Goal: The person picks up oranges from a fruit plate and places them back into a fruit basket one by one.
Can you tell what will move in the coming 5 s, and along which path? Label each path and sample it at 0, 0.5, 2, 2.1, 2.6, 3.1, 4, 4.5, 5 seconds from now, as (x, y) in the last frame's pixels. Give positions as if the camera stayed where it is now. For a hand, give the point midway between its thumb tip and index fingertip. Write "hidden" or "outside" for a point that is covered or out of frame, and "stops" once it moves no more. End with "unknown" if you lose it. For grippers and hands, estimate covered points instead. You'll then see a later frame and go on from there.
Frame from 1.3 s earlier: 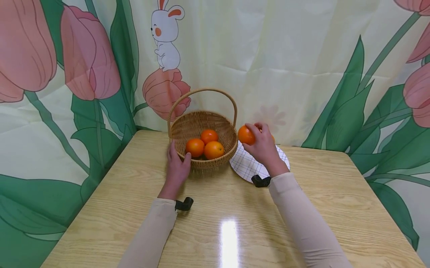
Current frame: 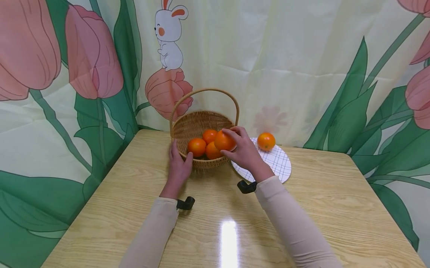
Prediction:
orange: (224, 141) (215, 146) (200, 153) stops
right hand: (224, 141) (215, 145) (208, 148) (209, 148) (217, 147) (227, 143) (247, 137) (255, 136) (261, 136)

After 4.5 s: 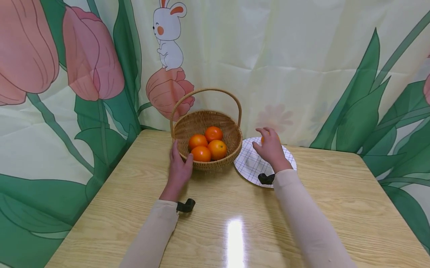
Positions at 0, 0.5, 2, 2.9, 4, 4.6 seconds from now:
orange: (269, 141) (269, 141) (269, 140) (261, 140) (246, 136) (232, 135)
right hand: (258, 136) (264, 136) (267, 142) (260, 140) (246, 137) (233, 137)

